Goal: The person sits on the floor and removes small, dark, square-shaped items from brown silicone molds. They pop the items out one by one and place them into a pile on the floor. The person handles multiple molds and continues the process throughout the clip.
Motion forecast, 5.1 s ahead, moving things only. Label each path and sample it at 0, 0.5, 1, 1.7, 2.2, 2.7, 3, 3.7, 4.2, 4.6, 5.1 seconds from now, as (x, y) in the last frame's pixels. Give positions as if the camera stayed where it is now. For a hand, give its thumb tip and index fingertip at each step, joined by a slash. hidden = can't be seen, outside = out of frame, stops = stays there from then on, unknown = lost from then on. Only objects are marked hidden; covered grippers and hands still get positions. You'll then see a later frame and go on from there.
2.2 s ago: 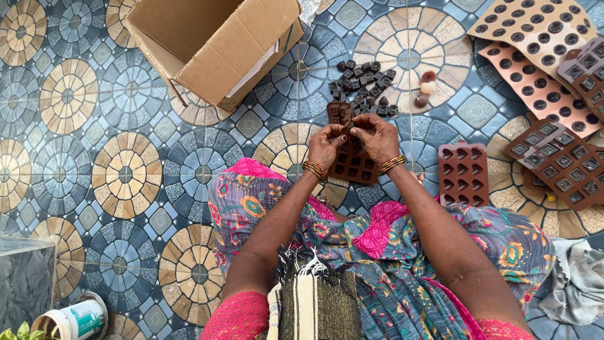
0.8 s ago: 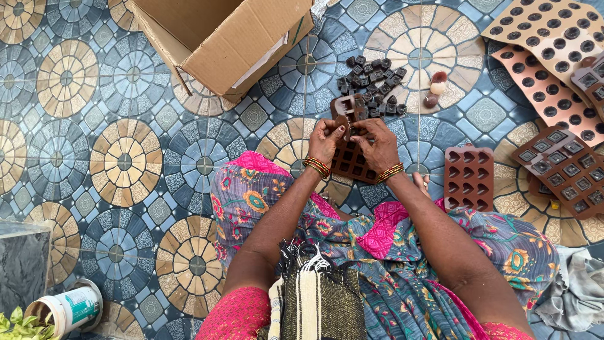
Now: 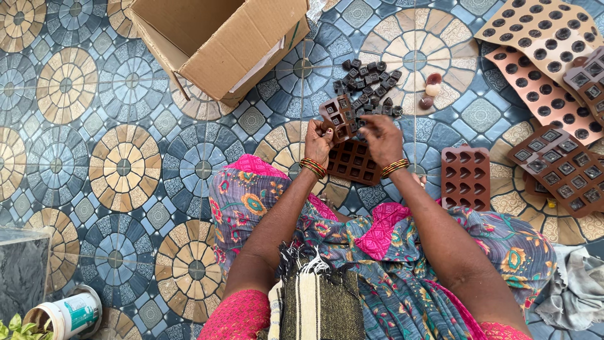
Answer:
left hand: (332, 128)/(327, 127) (356, 137)/(338, 122) (340, 133)/(332, 127) (336, 131)/(331, 119) (339, 134)/(337, 119) (337, 133)/(337, 119) (347, 135)/(339, 125) (333, 128)/(321, 118) (343, 133)/(337, 121) (341, 133)/(340, 122) (335, 128)/(334, 121)
right hand: (362, 132)/(362, 118) (356, 141)/(356, 128) (347, 142)/(352, 131) (360, 129)/(358, 120) (353, 134)/(353, 122) (353, 136)/(355, 120) (350, 140)/(354, 126) (372, 120)/(374, 112) (351, 133)/(354, 113) (351, 131)/(353, 117) (363, 122)/(366, 110)

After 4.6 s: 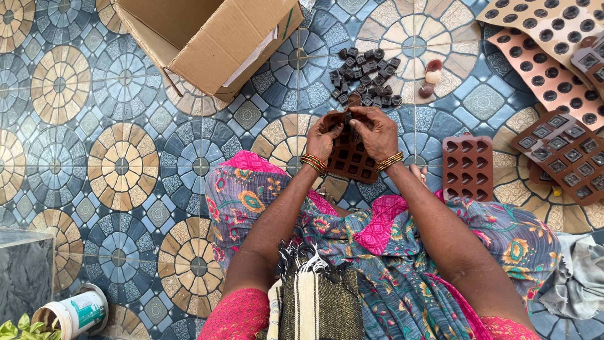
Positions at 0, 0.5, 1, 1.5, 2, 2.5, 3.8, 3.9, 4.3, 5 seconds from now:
brown silicone mold with square cavities: (342, 124) (340, 123) (344, 126) (342, 125) (341, 123) (328, 116) (328, 110) (327, 110) (325, 108) (334, 106)
left hand: (341, 125)/(340, 114) (335, 121)/(334, 113) (340, 123)/(337, 117) (337, 119)/(334, 110) (334, 117)/(331, 112) (319, 113)/(312, 103) (329, 120)/(328, 113) (326, 119)/(323, 111) (324, 115)/(327, 110) (336, 120)/(334, 116)
right hand: (350, 124)/(351, 110) (362, 114)/(366, 101) (354, 122)/(359, 106) (367, 113)/(365, 106) (358, 120)/(359, 107) (359, 118)/(366, 108) (355, 122)/(357, 113) (362, 116)/(366, 106) (346, 136)/(350, 117) (351, 130)/(347, 116)

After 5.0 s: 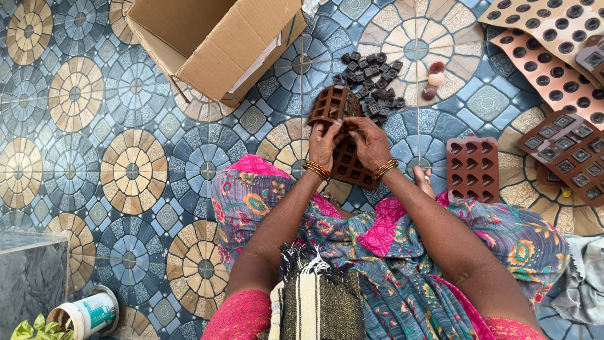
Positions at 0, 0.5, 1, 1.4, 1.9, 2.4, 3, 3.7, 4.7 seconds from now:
brown silicone mold with square cavities: (335, 110) (337, 111) (326, 114) (326, 112) (320, 112) (319, 113) (325, 112) (332, 113) (326, 114)
left hand: (337, 124)/(335, 120) (342, 126)/(339, 129) (328, 121)/(326, 116) (332, 124)/(329, 116) (331, 123)/(335, 120) (331, 124)/(335, 119) (334, 122)/(338, 121) (342, 125)/(336, 114) (332, 123)/(323, 109)
right hand: (352, 133)/(347, 119) (349, 130)/(355, 118) (367, 120)/(370, 106) (349, 133)/(353, 121) (352, 129)/(353, 118) (353, 130)/(351, 119) (367, 118)/(366, 111) (349, 130)/(357, 118) (360, 126)/(363, 114)

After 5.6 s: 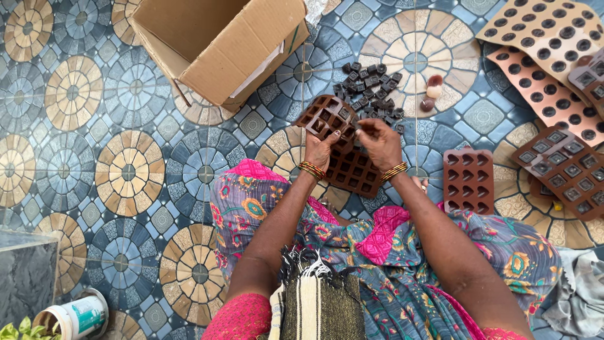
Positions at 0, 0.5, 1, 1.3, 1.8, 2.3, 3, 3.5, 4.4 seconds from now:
brown silicone mold with square cavities: (328, 120) (342, 124) (337, 118) (337, 129) (329, 118) (327, 121) (345, 170) (337, 169) (312, 173)
empty brown silicone mold with square cavities: (355, 172) (355, 172) (355, 172) (355, 172) (355, 172) (355, 172) (355, 172) (330, 186) (320, 183)
left hand: (340, 134)/(326, 114) (349, 143)/(341, 126) (346, 141)/(342, 130) (340, 136)/(336, 124) (339, 131)/(332, 118) (329, 128)/(327, 117) (320, 174)/(329, 149) (308, 163)/(321, 153) (326, 167)/(329, 149)
right hand: (358, 132)/(359, 123) (357, 139)/(362, 120) (356, 141)/(361, 126) (367, 130)/(370, 116) (352, 140)/(360, 127) (362, 131)/(360, 120) (389, 124)/(393, 116) (367, 156)/(367, 147) (577, 182)/(596, 163)

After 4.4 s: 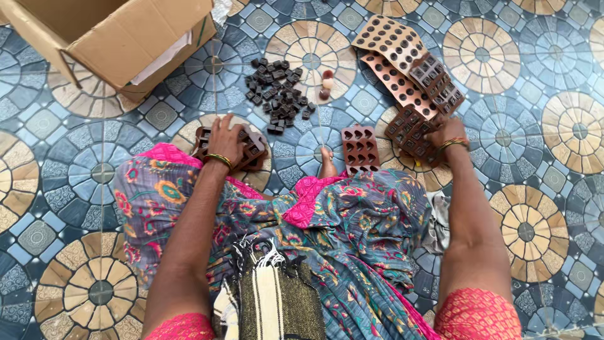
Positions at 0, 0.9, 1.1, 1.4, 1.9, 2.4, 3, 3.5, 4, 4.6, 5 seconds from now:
brown silicone mold with dark square pieces: (415, 134) (271, 112) (259, 104) (262, 109) (256, 110) (260, 107) (259, 112) (263, 112) (263, 114) (257, 120) (254, 117)
left hand: (241, 146)/(242, 128) (264, 122)/(263, 110) (265, 124)/(253, 111) (264, 128)/(255, 116) (255, 120)/(247, 112) (264, 131)/(255, 120) (260, 131)/(249, 117) (262, 126)/(267, 127) (259, 126)/(264, 128) (239, 119)/(245, 121) (265, 130)/(243, 116)
right hand: (424, 137)/(432, 124) (288, 112)/(298, 102) (276, 122)/(282, 112) (274, 122)/(278, 113) (281, 113)/(284, 107) (265, 131)/(269, 116) (289, 115)/(284, 104) (269, 127)/(269, 114) (269, 130)/(269, 119) (284, 117)/(282, 107) (271, 130)/(272, 119)

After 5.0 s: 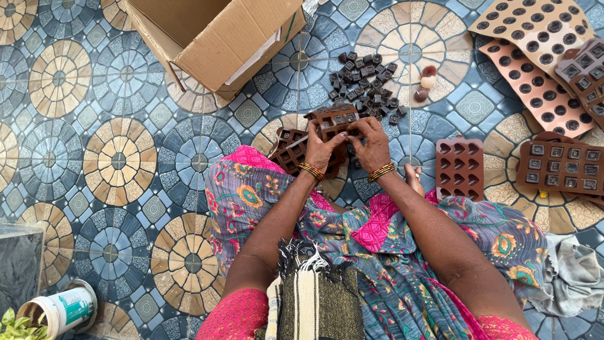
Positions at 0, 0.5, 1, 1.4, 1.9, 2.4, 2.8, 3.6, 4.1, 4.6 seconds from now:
brown silicone mold with dark square pieces: (333, 124) (331, 126) (335, 121) (335, 127) (334, 128) (332, 130) (334, 126) (345, 137) (339, 134) (338, 140)
left hand: (344, 135)/(324, 118) (334, 139)/(319, 118) (340, 141)/(333, 128) (336, 140)/(334, 130) (331, 138)/(317, 117) (332, 141)/(322, 117) (332, 139)/(315, 115) (331, 130)/(340, 125) (332, 131)/(333, 121) (328, 133)/(327, 125)
right hand: (350, 137)/(352, 127) (356, 134)/(360, 122) (343, 137)/(346, 123) (344, 138)/(347, 123) (361, 125)/(360, 114) (352, 130)/(351, 121) (369, 117)/(376, 111) (353, 126)/(351, 121) (349, 133)/(357, 118) (361, 126)/(361, 117)

